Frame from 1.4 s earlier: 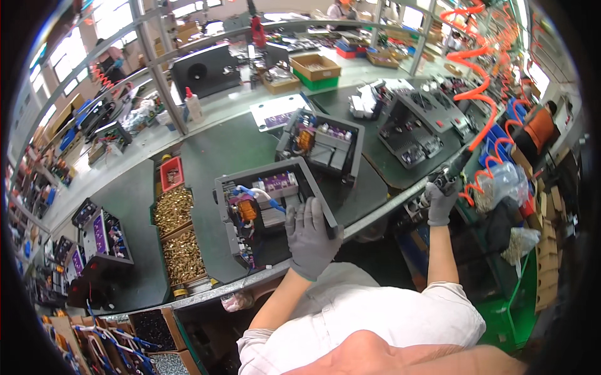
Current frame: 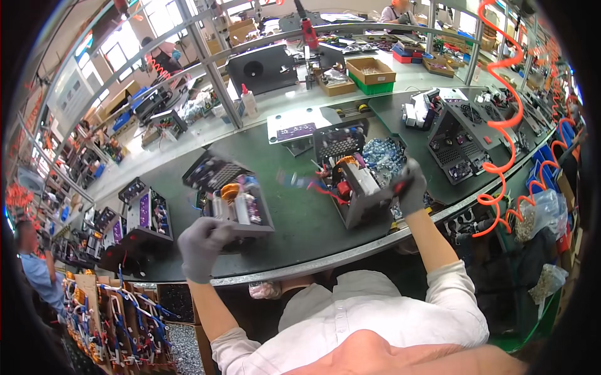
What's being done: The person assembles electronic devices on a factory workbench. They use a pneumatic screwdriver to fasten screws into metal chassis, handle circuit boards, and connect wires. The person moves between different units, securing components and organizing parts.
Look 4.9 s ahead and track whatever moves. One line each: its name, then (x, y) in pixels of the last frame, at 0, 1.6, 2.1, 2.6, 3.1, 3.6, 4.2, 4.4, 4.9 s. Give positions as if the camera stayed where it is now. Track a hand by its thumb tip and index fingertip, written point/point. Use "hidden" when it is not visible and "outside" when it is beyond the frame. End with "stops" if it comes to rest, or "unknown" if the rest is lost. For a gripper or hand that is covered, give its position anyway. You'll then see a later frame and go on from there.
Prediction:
black metal chassis with wiring: (230, 199) (250, 198) stops
black metal chassis with wiring: (355, 175) (345, 170) (387, 164) stops
metal plate with purple circuit board: (297, 125) (296, 124) (278, 97) (365, 163) (375, 155) (363, 165) (373, 168) (375, 167) (396, 158)
metal plate with purple circuit board: (302, 145) (302, 145) (302, 145) (302, 145) (302, 145) (302, 145) (302, 145) (302, 145) (312, 130)
left hand: (227, 223)/(223, 224) (323, 201)/(333, 199) (307, 225)/(318, 222) (308, 172)/(340, 152) (342, 160)/(350, 159) (343, 170)/(344, 162) (361, 176)/(350, 166) (367, 175)/(355, 165) (373, 213)/(366, 193)
right hand: (408, 161)/(402, 170) (326, 128)/(324, 129) (290, 70)/(282, 69) (386, 95)/(376, 91) (401, 134)/(395, 151) (396, 158)/(389, 159) (397, 160)/(393, 156) (418, 153)/(412, 155) (316, 122)/(314, 113)

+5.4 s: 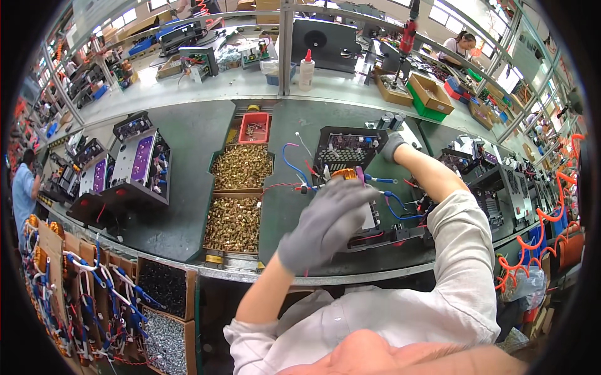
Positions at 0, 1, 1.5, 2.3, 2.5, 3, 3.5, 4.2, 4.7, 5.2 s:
metal plate with purple circuit board: (393, 129) (389, 77) (286, 155) (354, 185) (361, 187) (362, 194) stops
pneumatic screwdriver: (488, 280) (488, 280) (488, 280) (488, 280) (488, 280) (488, 280) (488, 280) (460, 280) (463, 275) (462, 249)
left hand: (362, 218)/(368, 192) (345, 129)/(386, 115) (228, 154)/(234, 150) (310, 172)/(317, 175) (318, 177)/(325, 183) (325, 193)/(319, 183) (331, 205)/(326, 187) (284, 242)/(289, 233) (236, 220)/(228, 219) (167, 279)/(165, 275)
right hand: (384, 150)/(383, 148) (412, 109)/(425, 104) (420, 143)/(391, 135) (385, 192)/(372, 183) (395, 199)/(380, 179) (404, 201)/(403, 189) (397, 217)/(384, 212) (450, 283)/(452, 279) (451, 274)/(455, 270) (446, 245)/(454, 231)

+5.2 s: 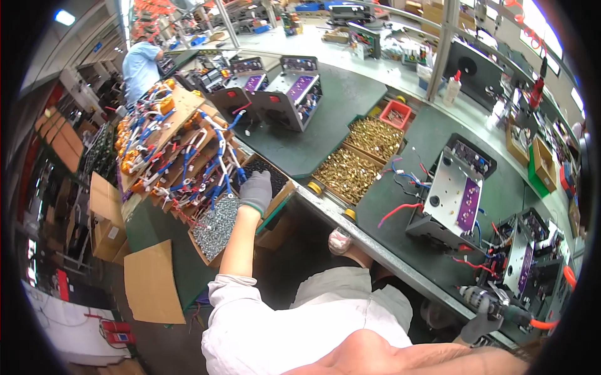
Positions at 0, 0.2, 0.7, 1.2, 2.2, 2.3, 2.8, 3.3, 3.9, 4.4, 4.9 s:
pneumatic screwdriver: (494, 307) (492, 294) (498, 297) (494, 323) (517, 274) (524, 262) (513, 139) (504, 139) (510, 140) (509, 143) (518, 145)
left hand: (263, 183)/(264, 180) (255, 175)/(258, 173) (262, 177)/(271, 174) (406, 241)/(417, 249) (411, 226)/(424, 240) (408, 222)/(421, 234) (425, 202)/(420, 217) (427, 205)/(424, 219) (428, 202)/(425, 215) (428, 204)/(424, 215) (451, 184)/(449, 179)
right hand: (485, 299)/(498, 291) (480, 284)/(493, 277) (478, 282)/(491, 269) (473, 321)/(513, 305) (495, 258)/(523, 242) (504, 241)/(527, 223) (483, 138)/(493, 126) (477, 142)/(487, 130) (480, 141)/(493, 131) (480, 144)/(493, 132) (484, 144)/(497, 135)

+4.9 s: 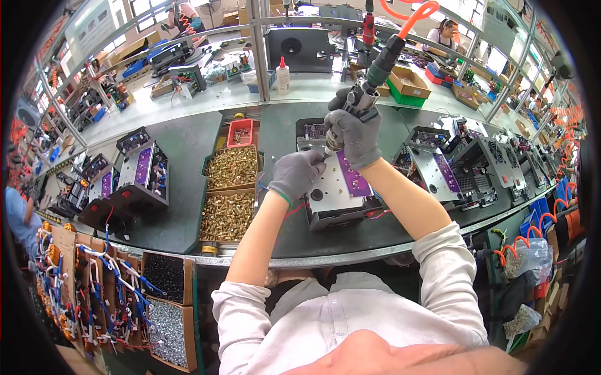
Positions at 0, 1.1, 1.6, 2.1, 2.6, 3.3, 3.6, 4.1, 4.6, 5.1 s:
pneumatic screwdriver: (362, 97) (342, 101) (347, 99) (335, 102) (352, 96) (343, 98) (319, 96) (352, 95) (415, 216) (393, 141)
left hand: (322, 165)/(319, 160) (301, 180)/(296, 169) (302, 177)/(301, 170) (301, 176)/(301, 168) (297, 191)/(295, 209) (293, 187)/(299, 200) (292, 188)/(300, 201) (239, 217)/(254, 212) (259, 216)/(281, 214) (267, 227)/(282, 213)
right hand: (330, 113)/(339, 96) (311, 117)/(321, 97) (314, 118)/(323, 98) (302, 130)/(306, 104) (314, 115)/(323, 95) (309, 114)/(319, 95) (293, 118)/(300, 102) (315, 115)/(320, 88) (367, 240)/(394, 180) (331, 164)/(339, 127)

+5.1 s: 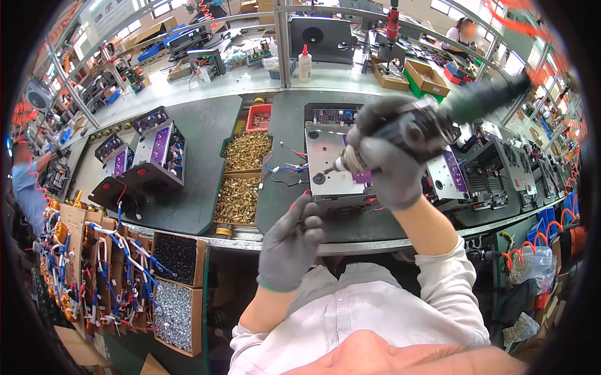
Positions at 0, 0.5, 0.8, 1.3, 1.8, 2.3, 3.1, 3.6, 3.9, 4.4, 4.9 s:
pneumatic screwdriver: (423, 129) (356, 103) (344, 99) (420, 129) (499, 227) (508, 122) (501, 123) (501, 122) (497, 119) (503, 120) (526, 197)
left hand: (288, 209)/(304, 196) (286, 228)/(302, 222) (293, 229)/(305, 222) (304, 226)/(318, 220) (377, 215)/(393, 216) (399, 220)/(407, 218) (435, 187)/(433, 197) (437, 186)/(435, 195) (440, 186)/(438, 195) (416, 188)/(422, 187) (430, 187)/(442, 194)
right hand: (362, 146)/(372, 111) (337, 132)/(339, 105) (329, 131)/(331, 110) (372, 145)/(365, 119) (476, 239)/(499, 214) (473, 127)/(479, 113) (467, 129)/(474, 115) (469, 126)/(475, 114) (465, 126)/(471, 114) (469, 127)/(474, 113) (505, 204)/(521, 174)

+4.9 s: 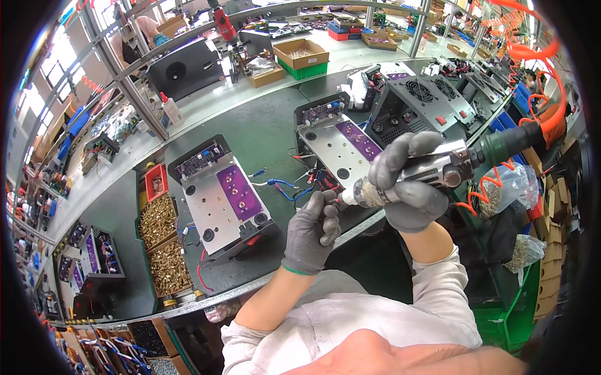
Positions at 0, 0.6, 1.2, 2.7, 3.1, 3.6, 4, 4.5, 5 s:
black metal chassis with wiring: (222, 201) (222, 201) (222, 201) (122, 256) (100, 280) (93, 279) (80, 281) (70, 292) (68, 297)
black metal chassis with wiring: (338, 150) (338, 150) (338, 150) (193, 235) (155, 255) (140, 251) (122, 261) (99, 278) (89, 290)
metal plate with purple circuit board: (343, 150) (343, 150) (343, 150) (190, 238) (152, 257) (134, 254) (114, 264) (95, 280) (84, 292)
metal plate with purple circuit board: (224, 202) (224, 202) (224, 202) (117, 256) (97, 280) (90, 280) (79, 283) (70, 292) (67, 295)
pneumatic screwdriver: (441, 167) (426, 110) (387, 99) (414, 226) (411, 238) (411, 238) (411, 238) (411, 238) hidden
dark green work pallet: (278, 173) (278, 173) (278, 173) (152, 232) (117, 258) (110, 257) (94, 262) (79, 277) (76, 283)
left hand: (310, 193)/(329, 195) (324, 181)/(334, 192) (339, 184)/(339, 205) (178, 303)/(193, 304) (163, 277)/(162, 277) (137, 263)/(145, 283) (108, 272)/(117, 286) (90, 274)/(96, 286) (106, 296)/(108, 302)
right hand: (405, 194)/(417, 139) (389, 129)/(392, 104) (359, 134)/(358, 110) (396, 233)/(400, 226) (187, 194)/(188, 183) (130, 202)/(134, 192) (115, 226)/(121, 212) (107, 262)/(106, 254) (226, 245)/(221, 241)

